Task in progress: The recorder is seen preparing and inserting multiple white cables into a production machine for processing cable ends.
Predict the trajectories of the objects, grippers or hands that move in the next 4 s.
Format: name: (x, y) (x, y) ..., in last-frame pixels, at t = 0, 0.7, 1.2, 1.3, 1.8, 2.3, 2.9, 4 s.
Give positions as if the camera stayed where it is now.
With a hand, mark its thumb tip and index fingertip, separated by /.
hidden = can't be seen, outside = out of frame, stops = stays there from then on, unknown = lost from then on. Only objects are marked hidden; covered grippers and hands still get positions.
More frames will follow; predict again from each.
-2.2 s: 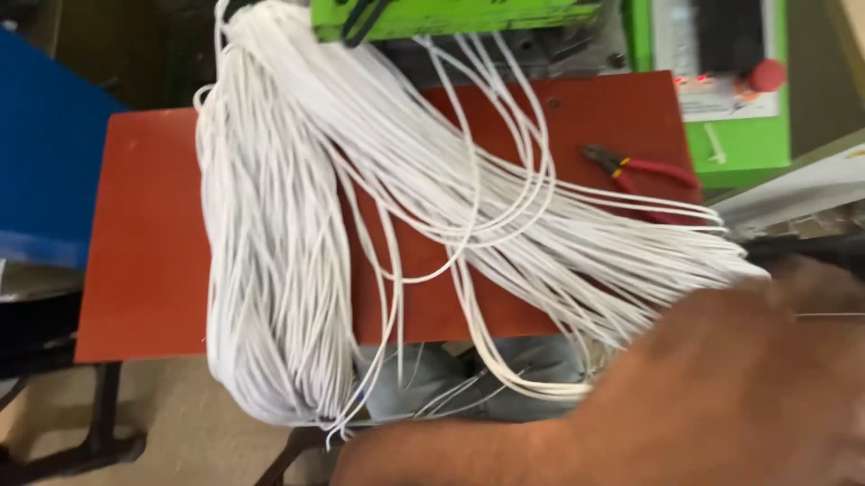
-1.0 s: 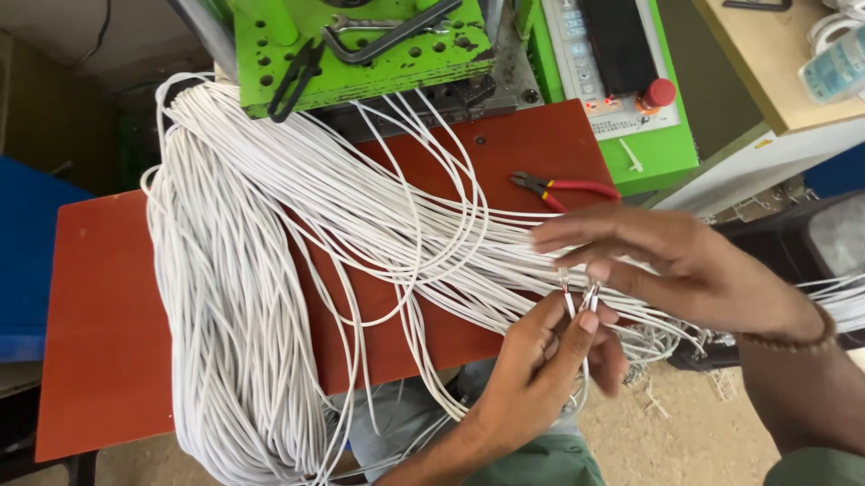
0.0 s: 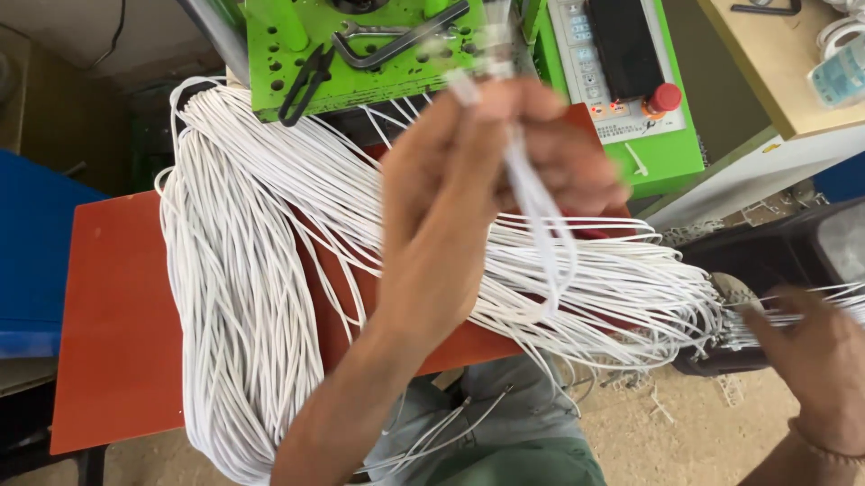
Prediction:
small bunch of white cables: (557, 270) (565, 260) (560, 271) (567, 279) (576, 267) (570, 289) stops
slotted metal jig bar: hidden hidden hidden (440, 140) (471, 135) (462, 156) (463, 157) (471, 156)
left hand: (465, 104)/(541, 99) (519, 165)/(504, 170) (436, 158)/(449, 110) (407, 162)/(427, 106) (429, 176)/(430, 157) (436, 189)/(451, 163) stops
right hand: (752, 312)/(776, 303) (568, 114)/(563, 104) (515, 140)/(516, 133) (513, 154)/(510, 146) (517, 145)/(518, 135) (492, 153)/(497, 124) (489, 163)/(483, 133) (522, 145)/(521, 129)

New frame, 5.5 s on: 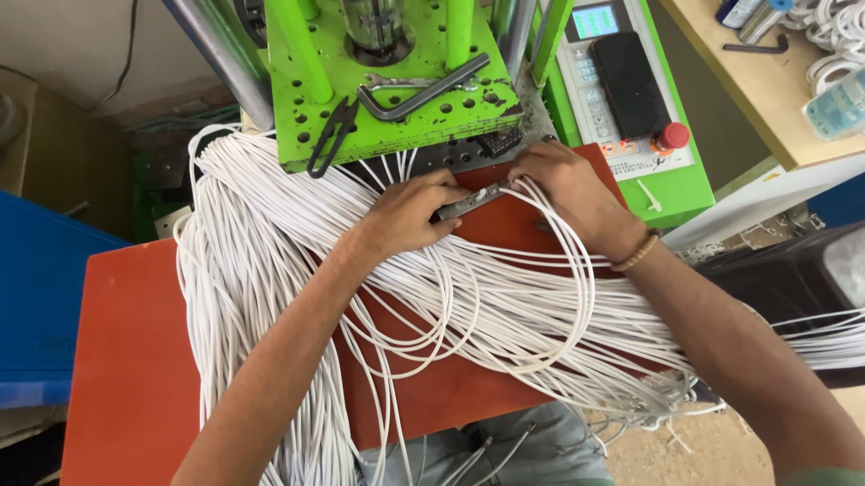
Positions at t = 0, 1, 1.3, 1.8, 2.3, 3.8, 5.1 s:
small bunch of white cables: (578, 331) (583, 327) (582, 331) (572, 341) (573, 354) (573, 354) (529, 334)
small bunch of white cables: (441, 324) (441, 324) (441, 324) (441, 324) (456, 344) (385, 399) (382, 403)
slotted metal jig bar: (480, 197) (487, 199) (485, 203) (477, 216) (484, 237) (484, 237) (441, 153)
left hand: (454, 227)/(468, 201) (454, 234)/(468, 206) (453, 232)/(469, 206) (449, 241)/(440, 212) (442, 207)/(389, 168) outside/(408, 438) (470, 193)/(485, 204)
right hand: (520, 184)/(520, 175) (534, 182)/(529, 174) (548, 188)/(533, 176) (525, 158)/(512, 145) (426, 103)/(424, 68) (521, 203)/(507, 192) (483, 150)/(462, 133)

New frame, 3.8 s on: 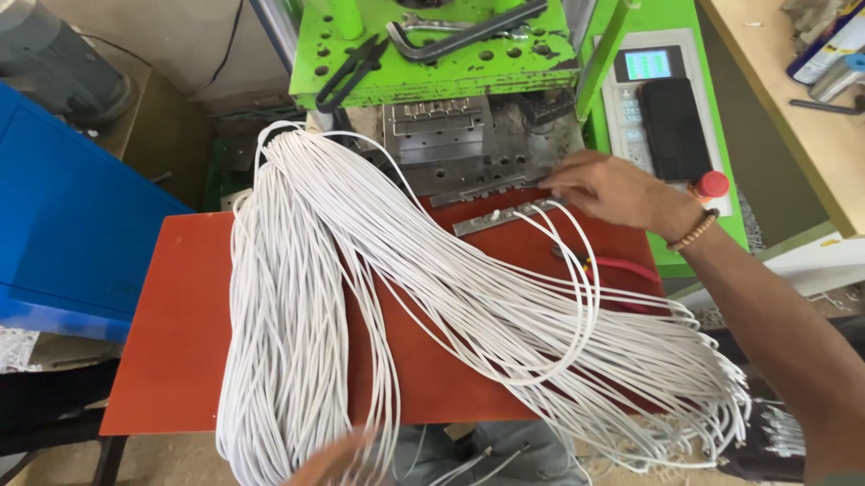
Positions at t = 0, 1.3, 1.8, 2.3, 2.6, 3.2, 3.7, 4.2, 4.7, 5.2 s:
small bunch of white cables: (581, 337) (541, 322) (497, 300) (494, 299) (495, 298) (497, 301) (498, 297) (499, 297) (495, 296) (512, 299)
slotted metal jig bar: (503, 216) (484, 128) hidden hidden hidden hidden hidden hidden hidden hidden
left hand: (382, 444)/(397, 400) (508, 176)/(521, 191) (448, 139)/(461, 147) (447, 142)/(464, 146) (451, 142)/(467, 150) (450, 137)/(462, 144) (436, 127)/(459, 138) (432, 125)/(456, 137) (430, 122)/(454, 138) (436, 113)/(464, 134)
right hand: (558, 194)/(545, 182) (528, 136)/(510, 116) (472, 111)/(466, 96) (479, 132)/(454, 117) (479, 124)/(454, 113) (472, 126)/(453, 110) (461, 124)/(449, 110) (476, 112)/(467, 102) (486, 104)/(488, 103) (476, 76)/(474, 70)

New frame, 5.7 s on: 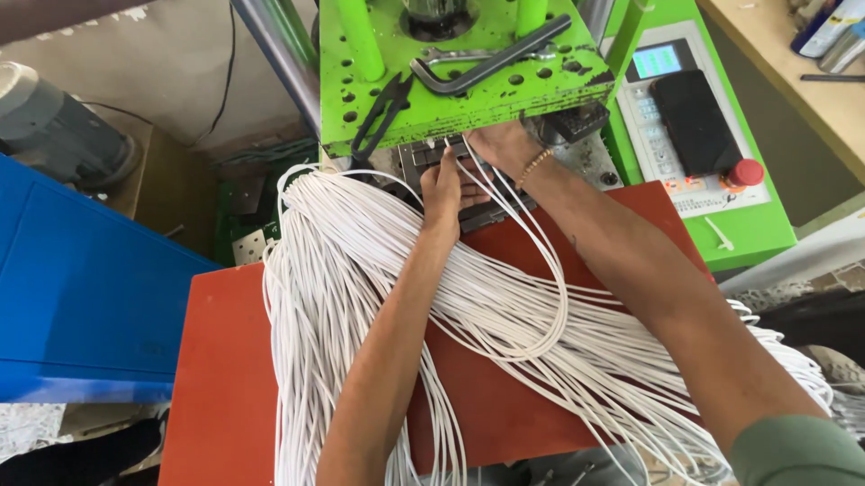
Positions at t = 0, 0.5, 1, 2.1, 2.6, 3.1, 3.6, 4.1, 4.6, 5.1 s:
small bunch of white cables: hidden hidden hidden hidden hidden hidden (550, 399) (540, 401) (546, 405) (570, 435)
left hand: (446, 148)/(478, 166) (445, 153)/(472, 171) (448, 159)/(439, 176) unknown
right hand: (466, 92)/(466, 93) (468, 114)/(466, 120) outside unknown

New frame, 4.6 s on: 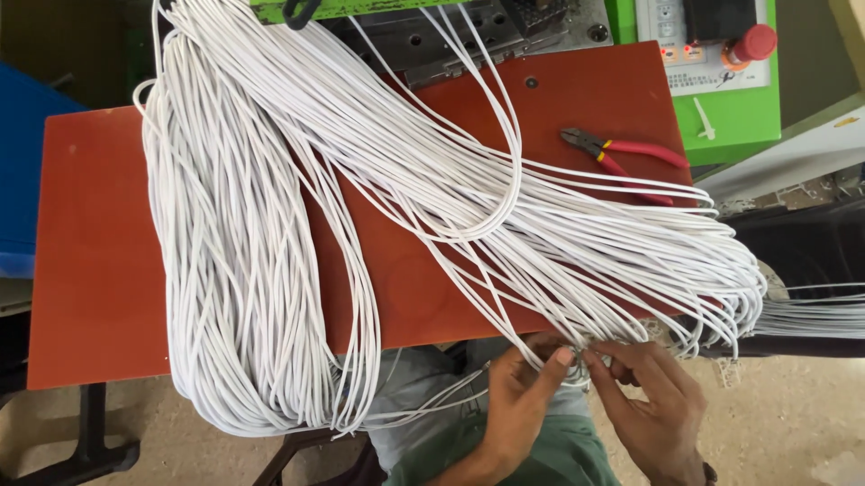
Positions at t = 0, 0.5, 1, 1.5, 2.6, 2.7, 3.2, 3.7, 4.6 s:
small bunch of white cables: (489, 304) (506, 334) (596, 361) (463, 393) (439, 384) (443, 384) (540, 380) (641, 247) (639, 234)
slotted metal jig bar: (466, 65) (466, 65) (466, 65) (466, 65) (466, 65) (466, 65) (466, 65) (483, 77) (502, 92)
left hand: (562, 354)/(571, 341) (571, 408)/(577, 399) (700, 449)/(693, 404) (672, 434)/(653, 429) (575, 321)/(603, 336) (576, 318)/(603, 331) (531, 203)/(558, 209) (548, 96)/(548, 78) (470, 120)/(471, 108)
right hand: (592, 359)/(602, 340) (608, 405)/(608, 382) (760, 455)/(750, 451) (700, 418)/(679, 385) (588, 329)/(523, 308) (599, 326)/(527, 307) (583, 226)/(563, 223) (596, 54)/(602, 51) (556, 102)/(556, 88)

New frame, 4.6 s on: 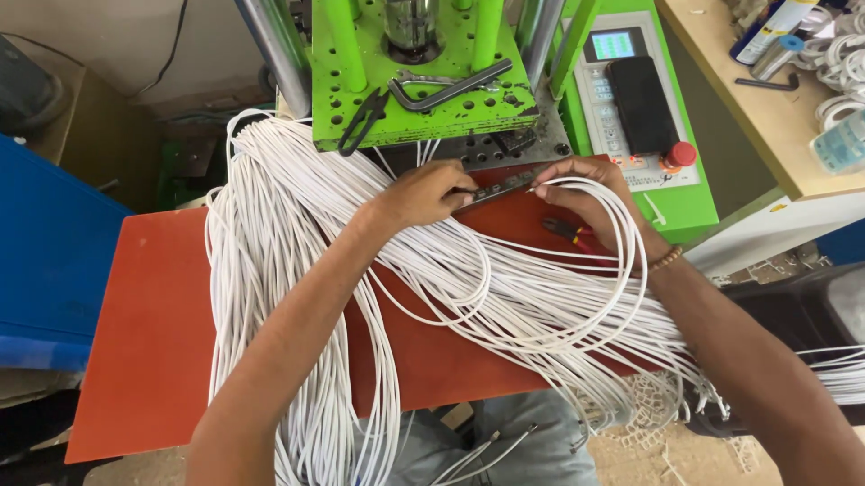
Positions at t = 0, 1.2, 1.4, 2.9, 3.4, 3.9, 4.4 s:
small bunch of white cables: (619, 297) (596, 325) (589, 335) (590, 339) (595, 331) stops
slotted metal jig bar: (497, 189) (486, 194) (484, 196) (501, 190) (501, 192) (514, 184) (513, 182)
left hand: (472, 211)/(473, 201) (470, 213)/(465, 189) (472, 215)/(466, 189) (482, 207)/(487, 187) stops
right hand: (540, 196)/(539, 186) (504, 188)/(506, 170) (500, 193)/(501, 176) (522, 198)/(514, 182) (526, 194)/(513, 186) (545, 170)/(538, 161) (543, 174)/(539, 163)

